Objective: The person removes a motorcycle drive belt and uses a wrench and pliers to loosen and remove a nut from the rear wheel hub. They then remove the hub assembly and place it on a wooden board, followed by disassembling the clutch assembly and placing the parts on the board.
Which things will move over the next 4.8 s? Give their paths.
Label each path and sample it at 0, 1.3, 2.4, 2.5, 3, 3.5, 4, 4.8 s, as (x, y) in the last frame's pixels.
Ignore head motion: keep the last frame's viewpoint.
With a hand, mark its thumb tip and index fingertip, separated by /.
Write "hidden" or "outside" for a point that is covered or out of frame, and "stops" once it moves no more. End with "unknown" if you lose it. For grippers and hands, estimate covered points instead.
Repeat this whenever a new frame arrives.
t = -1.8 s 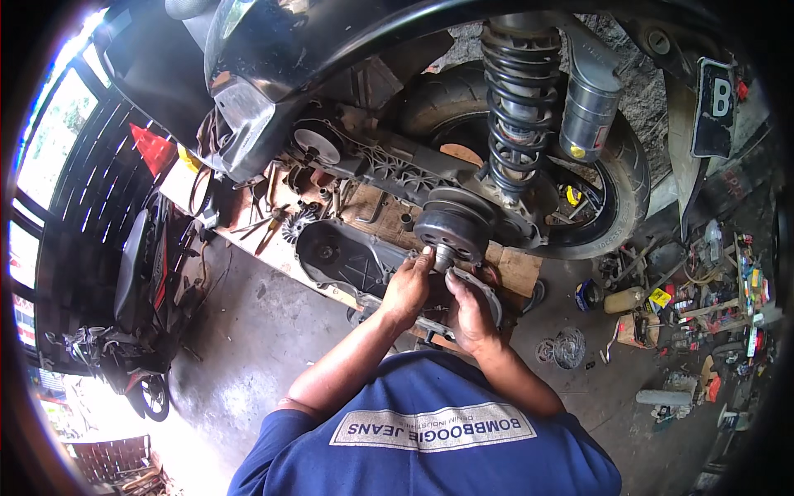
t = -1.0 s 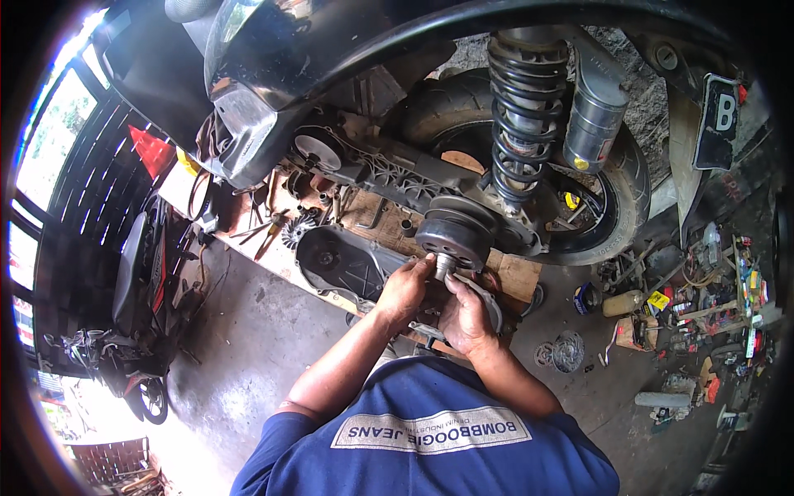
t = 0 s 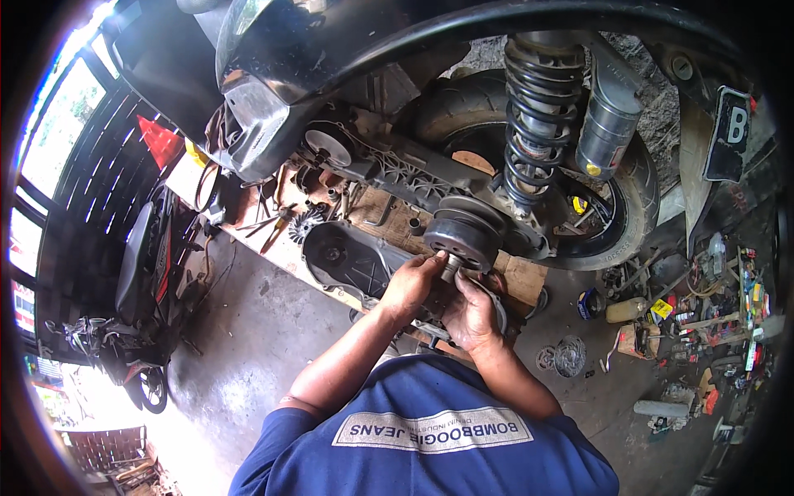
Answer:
silver socket: (450, 268) (449, 272) (452, 272) (454, 272) (454, 288) (478, 310) (477, 310) (513, 274)
left hand: (440, 253)/(448, 262) (441, 256)/(449, 264) (445, 255)/(456, 267) (445, 256)/(457, 267) (443, 257)/(455, 269) (446, 301)/(440, 298) (460, 320)/(462, 291) (423, 313)/(418, 305)
right hand: (461, 270)/(442, 263) (458, 271)/(440, 262) (452, 276)/(449, 264) (450, 278)/(448, 264) (453, 299)/(457, 281) (475, 314)/(483, 304) (472, 314)/(481, 305) (506, 275)/(515, 260)

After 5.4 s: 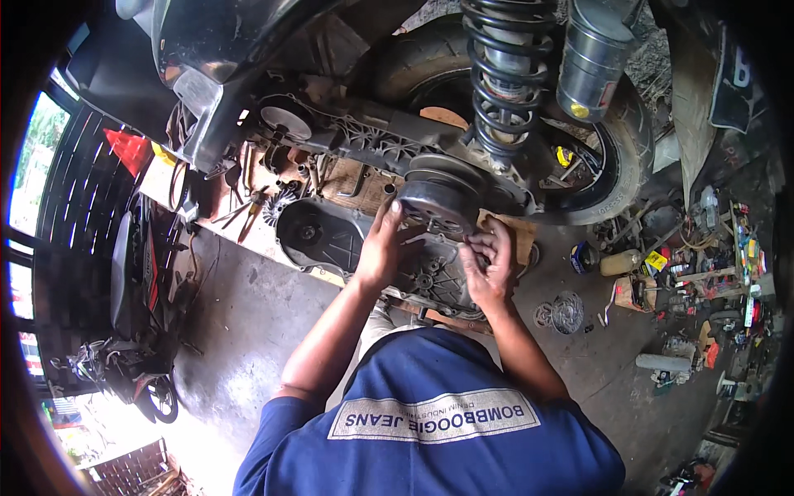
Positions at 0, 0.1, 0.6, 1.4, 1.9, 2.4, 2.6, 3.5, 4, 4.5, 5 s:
dark round clutch bell: (438, 206) (443, 208) (437, 225) (431, 273) (428, 277) (432, 277) (432, 277) (432, 277) hidden hidden hidden
clutch and pulley assembly: (445, 174) (445, 174) (445, 174) (445, 174) (445, 174) (445, 174) (439, 197) (437, 216) (419, 265) (432, 268) (440, 267)
left hand: (395, 208)/(400, 196) (397, 188)/(420, 194) (397, 203)/(423, 210) (405, 255)/(402, 245) (405, 258)/(402, 249) (397, 207)/(393, 189) (407, 187)/(405, 168) (396, 185)/(403, 187) (384, 242)/(396, 242) (421, 246)/(411, 247) (432, 274)/(432, 262)
right hand: (468, 247)/(489, 225) (451, 244)/(484, 215) (446, 253)/(475, 229) (451, 298)/(452, 283) (451, 291)/(450, 282) (471, 241)/(474, 229) (463, 236)/(481, 207) (443, 249)/(471, 215) (436, 290)/(456, 256) (448, 258)/(455, 246) (455, 257)/(473, 257)

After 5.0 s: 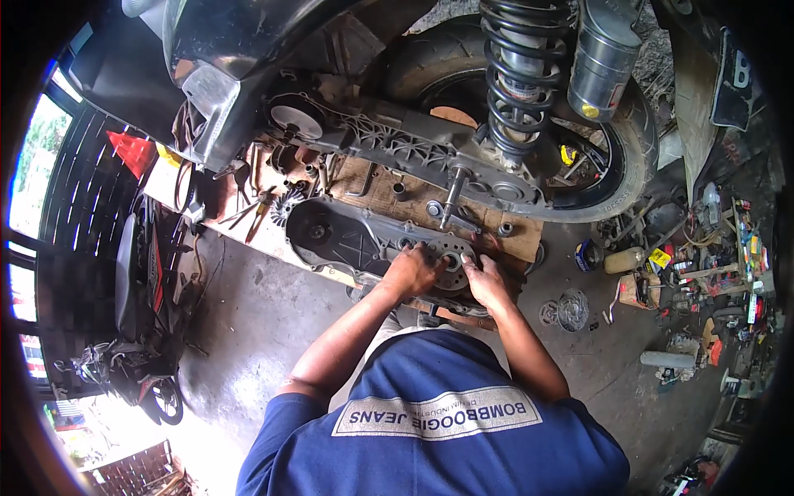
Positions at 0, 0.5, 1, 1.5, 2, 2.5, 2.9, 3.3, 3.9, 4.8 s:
ribbed silver variator pulley: (295, 119) (295, 119) (309, 125) (323, 126) (315, 133) (312, 147) (284, 177) (324, 220) (352, 232) (348, 234)
left hand: (441, 271)/(441, 260) (404, 241)/(387, 228) (286, 135)/(298, 132) (316, 135)/(316, 121) (285, 123)/(306, 128) (271, 134)/(307, 121) (264, 167)/(296, 159) (327, 221)/(335, 207) (352, 230)/(362, 224) (347, 221)/(347, 217)
right hand: (464, 254)/(481, 255) (467, 258)/(479, 242) (344, 188)/(345, 170) (320, 130)/(326, 112) (308, 128)/(312, 110) (302, 145)/(311, 134) (294, 185)/(308, 176) (345, 235)/(352, 226) (372, 254)/(372, 246) (357, 250)/(362, 217)

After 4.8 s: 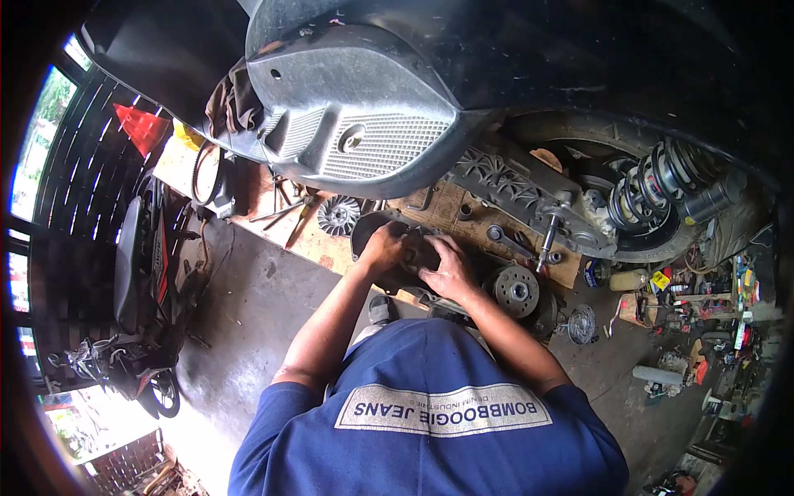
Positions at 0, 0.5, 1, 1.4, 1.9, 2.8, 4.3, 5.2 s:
lobed metal ramp plate: (414, 252) (417, 252) hidden hidden hidden (407, 235) (402, 232) (359, 223)
left hand: (410, 237)/(405, 231) (405, 247)/(403, 234) (422, 265)/(413, 233) (416, 271)/(415, 234) (422, 261)/(426, 236) (416, 245)/(419, 222) (397, 228)/(397, 222) (369, 223)/(358, 227)
right hand: (421, 269)/(427, 236) (426, 266)/(431, 236) (432, 259)/(439, 240) (432, 255)/(440, 240) (434, 254)/(440, 241) (438, 257)/(440, 240) (429, 236)/(425, 240) (417, 243)/(417, 251)

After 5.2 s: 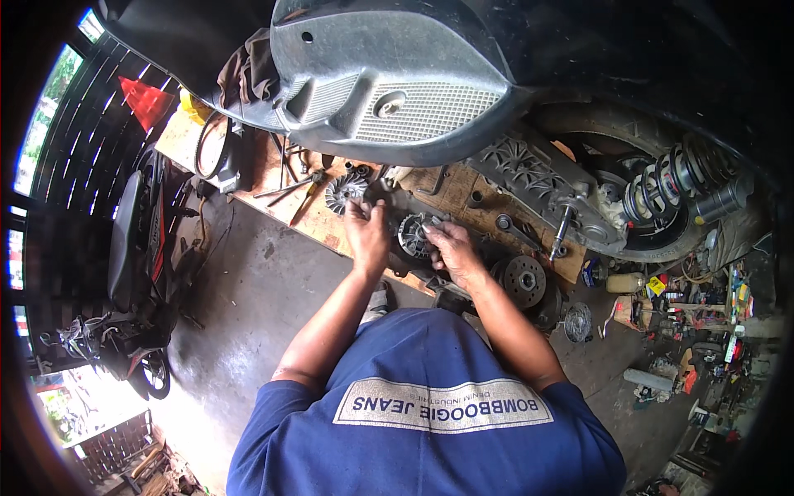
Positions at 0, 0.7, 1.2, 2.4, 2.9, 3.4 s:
lobed metal ramp plate: (372, 201) (332, 232) (348, 231) stops
left hand: (380, 203)/(369, 206) (331, 233)/(324, 229) (343, 231)/(333, 224) (367, 197)/(368, 183) (364, 217)/(361, 207) (398, 238)/(393, 219)
right hand: (428, 227)/(427, 234) (440, 231)/(443, 228) (439, 227)/(443, 225) (448, 246)/(452, 237) (434, 238)/(439, 226) (426, 225)/(430, 214)

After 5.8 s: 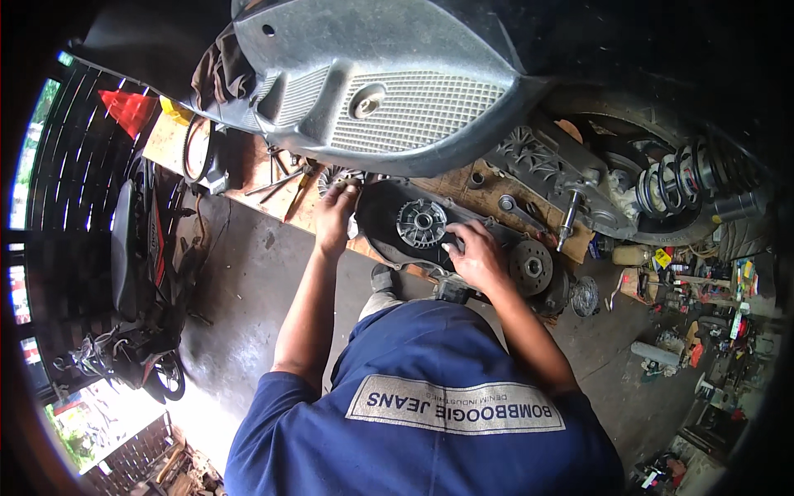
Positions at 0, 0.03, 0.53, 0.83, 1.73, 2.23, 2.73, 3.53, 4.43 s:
ribbed silver variator pulley: (422, 223) (422, 223) (422, 223) (422, 223) (416, 226) (417, 227) (409, 219) (360, 198) (364, 238)
left hand: (352, 188)/(356, 180) (356, 192)/(358, 182) (369, 212)/(369, 203) (366, 226)/(366, 214) (382, 232)/(380, 215) (371, 209)/(390, 199) (396, 213)/(420, 196) (359, 213)/(359, 178) (347, 254)/(360, 218)
right hand: (449, 245)/(452, 229) (447, 247)/(449, 229) (441, 249)/(442, 238) (440, 255)/(441, 244) (434, 253)/(433, 240) (439, 257)/(438, 244) (462, 215)/(444, 200) (484, 196)/(477, 207) (436, 217)/(428, 208)

